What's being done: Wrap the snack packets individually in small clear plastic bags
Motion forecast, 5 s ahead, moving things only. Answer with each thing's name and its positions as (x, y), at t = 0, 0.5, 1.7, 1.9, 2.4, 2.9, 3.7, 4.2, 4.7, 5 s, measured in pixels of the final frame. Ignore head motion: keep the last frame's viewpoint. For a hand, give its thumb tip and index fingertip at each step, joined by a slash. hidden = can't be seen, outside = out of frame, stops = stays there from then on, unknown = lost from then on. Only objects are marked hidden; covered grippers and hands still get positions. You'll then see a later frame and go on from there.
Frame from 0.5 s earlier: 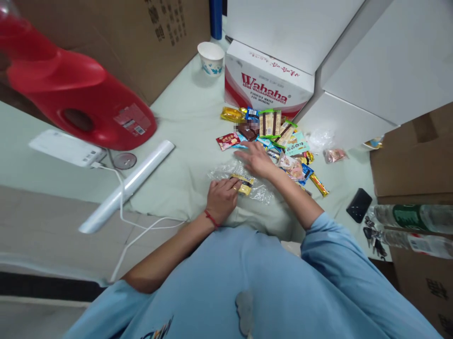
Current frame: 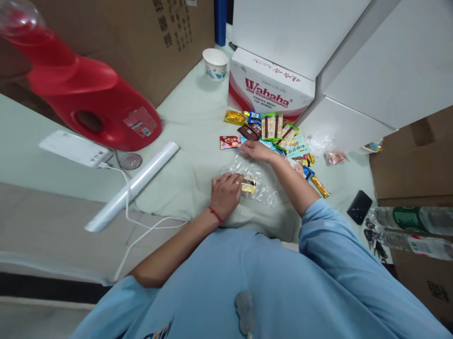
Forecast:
yellow snack packet with dark stripe: (246, 186) (247, 183) (240, 183) (240, 183) (243, 181) (243, 182) (236, 179) (308, 165) (321, 163) (327, 163)
clear plastic wrap sheet: (249, 179) (252, 180) (240, 181) (246, 182) (249, 180) (250, 186) (236, 179) (308, 165) (321, 163) (327, 163)
left hand: (240, 186)/(245, 179) (242, 183)/(243, 177) (215, 174)/(215, 179) (228, 178)/(221, 181) (238, 184)/(241, 173) (242, 195)/(248, 184) (227, 207)/(233, 201) (222, 202)/(224, 199) stops
right hand: (237, 148)/(242, 153) (250, 161)/(250, 162) (248, 189)/(236, 188) (246, 190)/(236, 188) (247, 191)/(237, 188) (264, 192)/(265, 190) (229, 184)/(235, 175) (313, 167)/(314, 163) unknown

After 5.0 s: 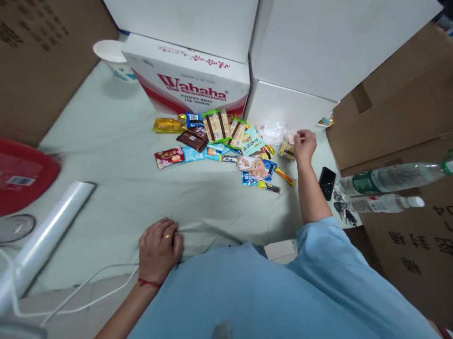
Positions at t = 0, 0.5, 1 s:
left hand: (176, 233)/(180, 226) (175, 234)/(179, 228) (168, 237)/(172, 232)
right hand: (297, 137)/(297, 133) (289, 121)/(289, 118) (286, 131)/(286, 130)

